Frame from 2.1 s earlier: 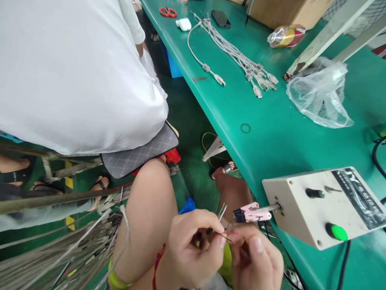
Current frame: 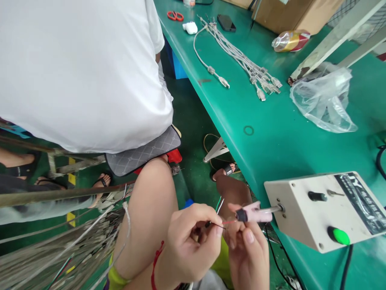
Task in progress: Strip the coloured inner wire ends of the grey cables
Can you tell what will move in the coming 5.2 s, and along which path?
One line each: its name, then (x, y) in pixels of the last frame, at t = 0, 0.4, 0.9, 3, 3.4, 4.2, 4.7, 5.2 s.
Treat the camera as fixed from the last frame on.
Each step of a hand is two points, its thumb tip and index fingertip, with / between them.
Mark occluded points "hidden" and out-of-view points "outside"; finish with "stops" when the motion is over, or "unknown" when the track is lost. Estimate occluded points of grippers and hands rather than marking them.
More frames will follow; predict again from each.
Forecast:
grey cable with coloured inner wires: (209, 224) (210, 225) (216, 216) (190, 233) (211, 225) (218, 223) (211, 227) (211, 229)
left hand: (214, 220)/(220, 228) (216, 222)/(222, 231) (221, 215)/(227, 221) (213, 226)/(215, 229) (215, 217)/(222, 224) (221, 215)/(233, 226) (219, 219)/(226, 225) (219, 218)/(224, 225)
right hand: (248, 226)/(233, 216) (268, 220)/(246, 199) (271, 211)/(250, 205) unknown

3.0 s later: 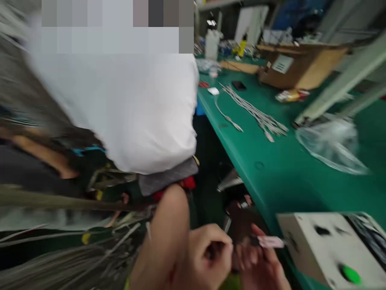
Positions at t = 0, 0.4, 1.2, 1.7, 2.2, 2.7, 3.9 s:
grey cable with coloured inner wires: (214, 250) (231, 247) (237, 247) (231, 249) (231, 250) (234, 246) (232, 260)
left hand: (233, 248)/(235, 250) (235, 242)/(241, 246) (240, 242)/(250, 250) (238, 244)/(244, 248) (238, 244)/(242, 247) (241, 242)/(247, 247) (237, 257)/(241, 264)

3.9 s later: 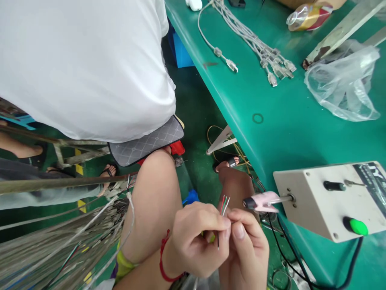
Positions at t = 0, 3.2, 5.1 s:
left hand: (225, 221)/(230, 232) (120, 185)/(116, 189) (234, 230)/(228, 254)
right hand: (234, 226)/(231, 218) outside (209, 272)/(193, 267)

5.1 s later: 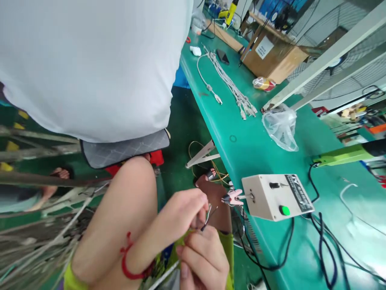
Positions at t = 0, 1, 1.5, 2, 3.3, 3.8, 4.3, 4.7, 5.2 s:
grey cable with coloured inner wires: (201, 230) (212, 225) (214, 246) (212, 244) (203, 221) (202, 216) (204, 213) (202, 205) (207, 203)
left hand: (214, 216)/(207, 238) (223, 227)/(215, 233) (242, 265)/(223, 252) (234, 257)/(219, 249) (210, 218)/(209, 224) (210, 215)/(209, 219) (210, 213)/(209, 217) (206, 201)/(207, 207) (210, 200)/(210, 207)
right hand: (189, 260)/(176, 255) (221, 221)/(218, 221) unknown

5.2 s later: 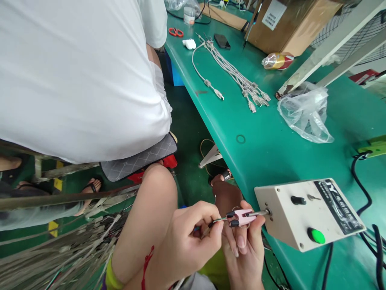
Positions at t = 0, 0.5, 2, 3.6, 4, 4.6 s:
grey cable with coloured inner wires: (212, 224) (214, 223) (213, 242) (208, 242) (216, 259) (204, 240)
left hand: (216, 220)/(215, 230) (218, 219)/(219, 228) (220, 238)/(223, 247) (213, 232)/(214, 242) (217, 253)/(223, 263) (210, 236)/(215, 244)
right hand: (261, 212)/(241, 204) (262, 213)/(239, 203) (246, 245)/(236, 247) unknown

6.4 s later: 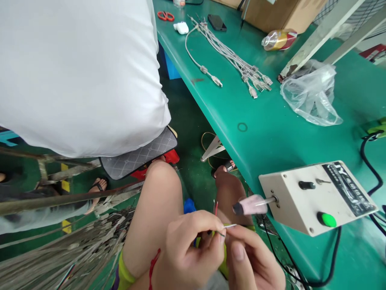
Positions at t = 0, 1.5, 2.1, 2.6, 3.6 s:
grey cable with coloured inner wires: (217, 230) (220, 241) (217, 238) (212, 219) (218, 215)
left hand: (213, 226)/(222, 233) (219, 239)/(227, 244) (220, 237)/(225, 240) (217, 214)/(222, 220) (224, 212)/(228, 218)

